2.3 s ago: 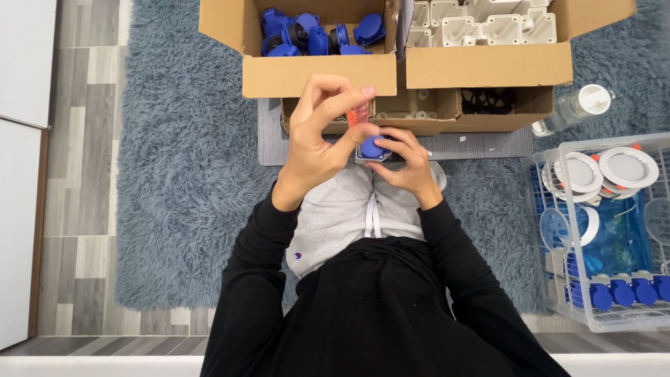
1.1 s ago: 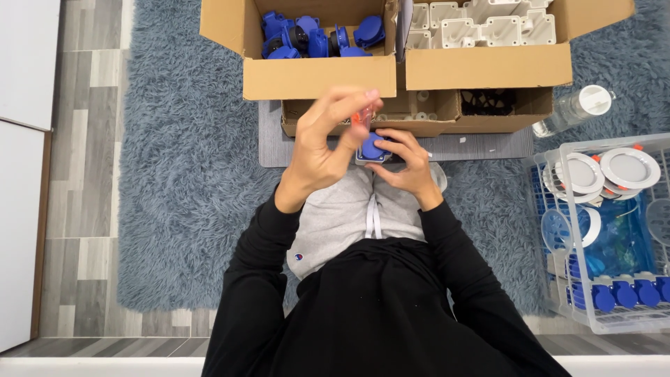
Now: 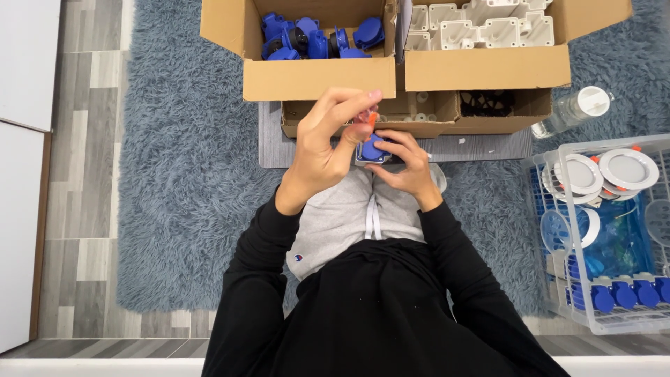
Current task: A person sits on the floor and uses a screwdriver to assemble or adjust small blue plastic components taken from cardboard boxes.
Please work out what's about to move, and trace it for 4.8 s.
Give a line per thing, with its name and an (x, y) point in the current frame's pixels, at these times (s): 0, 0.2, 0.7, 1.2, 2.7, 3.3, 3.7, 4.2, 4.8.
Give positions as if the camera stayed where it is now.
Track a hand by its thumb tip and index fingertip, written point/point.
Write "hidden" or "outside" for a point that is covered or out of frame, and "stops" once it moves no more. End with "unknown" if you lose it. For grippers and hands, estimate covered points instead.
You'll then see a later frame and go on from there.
left hand: (371, 126)/(381, 94) (370, 128)/(383, 96) (380, 135)/(384, 95) (378, 131)/(380, 93) (375, 131)/(381, 94) (379, 129)/(381, 94) (385, 137)/(382, 97) (386, 133)/(382, 95) (376, 128)/(375, 92)

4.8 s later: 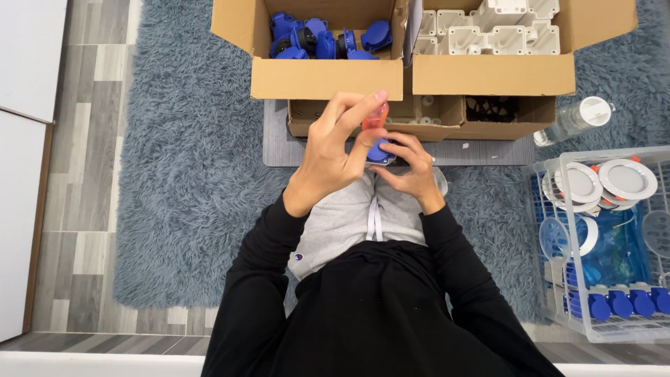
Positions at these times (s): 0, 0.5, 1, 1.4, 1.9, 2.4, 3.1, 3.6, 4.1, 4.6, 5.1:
orange-handled screwdriver: (375, 119) (378, 120) (377, 123) (375, 126) (373, 123) (377, 126) (250, 119) (278, 109) (310, 111) (286, 119) (276, 153)
left hand: (384, 127)/(385, 91) (381, 128)/(389, 93) (392, 132)/(391, 94) (392, 142)/(386, 94) (388, 134)/(383, 93) (394, 138)/(390, 92) (272, 113)/(171, 108) (296, 107)/(234, 98) (329, 111)/(290, 103) (307, 115)/(251, 118) (293, 162)/(206, 147)
right hand: (371, 164)/(381, 146) (371, 164)/(381, 146) (371, 164)/(381, 146) (371, 164)/(381, 146) (371, 165)/(382, 148) (372, 166)/(382, 149) (370, 163)/(379, 146) (371, 168)/(379, 149) (369, 170)/(379, 150) (370, 174)/(379, 152) (391, 171)/(394, 148)

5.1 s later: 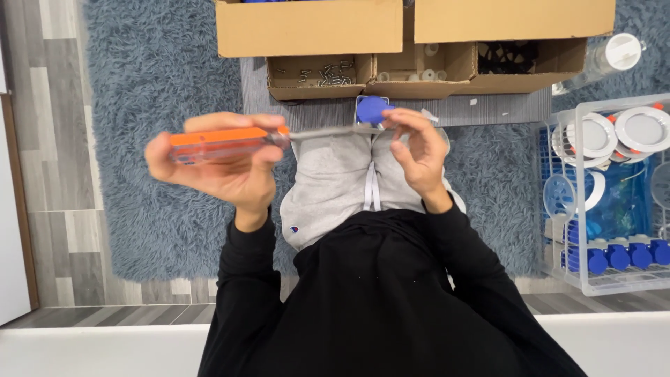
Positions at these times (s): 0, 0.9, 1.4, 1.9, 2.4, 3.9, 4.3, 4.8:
orange-handled screwdriver: (256, 140) (282, 155) (287, 157) (240, 129) (280, 96) (342, 83) stops
blue-capped socket with white base: (372, 112) (372, 112) (372, 112) (371, 127) stops
small metal screw: hidden (381, 151) (377, 150) (325, 127) (332, 126) hidden hidden hidden
left hand: (278, 148)/(170, 143) (299, 159)/(203, 139) (303, 163)/(208, 143) (267, 125)/(163, 119) (316, 101)/(237, 76) (341, 71)/(356, 37) (348, 73)/(357, 36) (347, 73)/(360, 40)
right hand: (388, 144)/(393, 118) (383, 152)/(391, 147) (373, 157)/(385, 148) (347, 148)/(348, 140) (355, 145)/(358, 146) stops

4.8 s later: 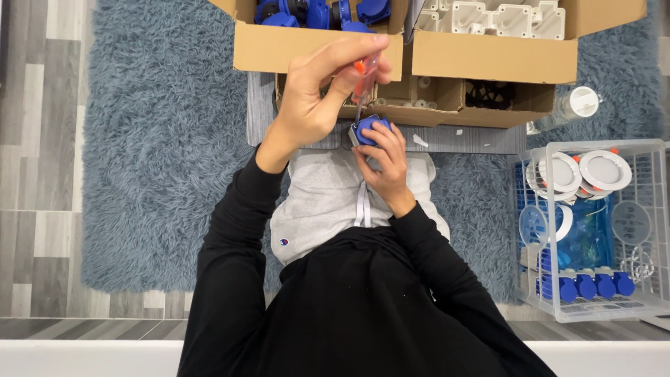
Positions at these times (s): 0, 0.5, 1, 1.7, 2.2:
orange-handled screwdriver: (364, 84) (369, 85) (366, 81) (371, 86) (367, 62)
left hand: (367, 72)/(384, 42) (367, 78)/(386, 42) (383, 91)/(388, 49) (381, 101)/(388, 55) (374, 77)/(371, 20)

